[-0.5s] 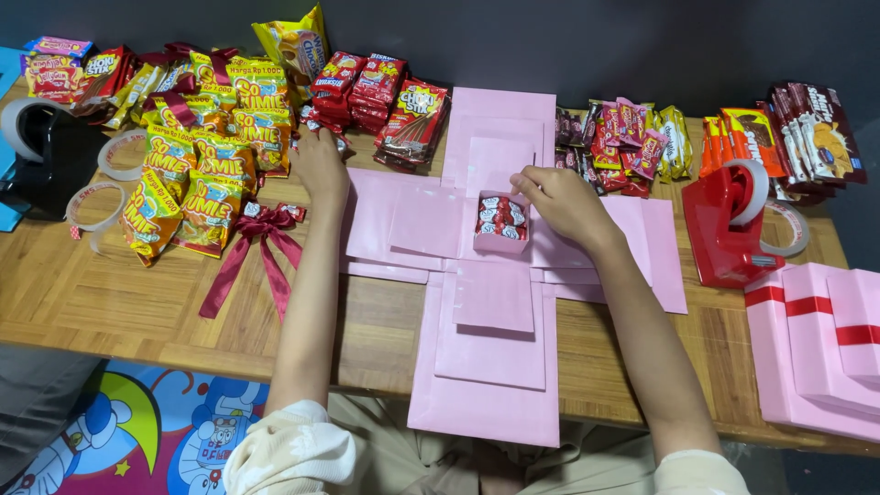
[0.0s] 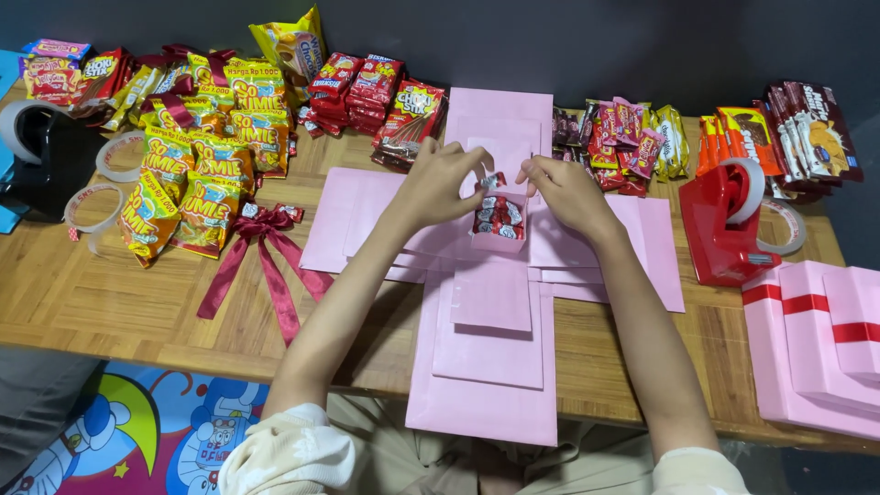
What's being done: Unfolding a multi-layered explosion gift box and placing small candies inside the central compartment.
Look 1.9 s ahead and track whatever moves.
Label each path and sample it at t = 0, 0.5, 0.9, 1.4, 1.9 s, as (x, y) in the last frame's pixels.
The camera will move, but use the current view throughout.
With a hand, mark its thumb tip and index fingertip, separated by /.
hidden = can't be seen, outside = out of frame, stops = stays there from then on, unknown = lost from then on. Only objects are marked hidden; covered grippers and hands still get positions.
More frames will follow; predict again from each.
small red and white wrapped candy: (492, 182) (505, 185) (505, 184) (507, 203) hidden
left hand: (481, 192)/(486, 168) (496, 191)/(502, 175) (494, 181)/(490, 183) (498, 199)/(490, 201) (494, 180)/(488, 181)
right hand: (526, 163)/(524, 189) (520, 182)/(521, 188) (522, 188)/(520, 190) (526, 175)/(528, 178) (523, 220)/(509, 203)

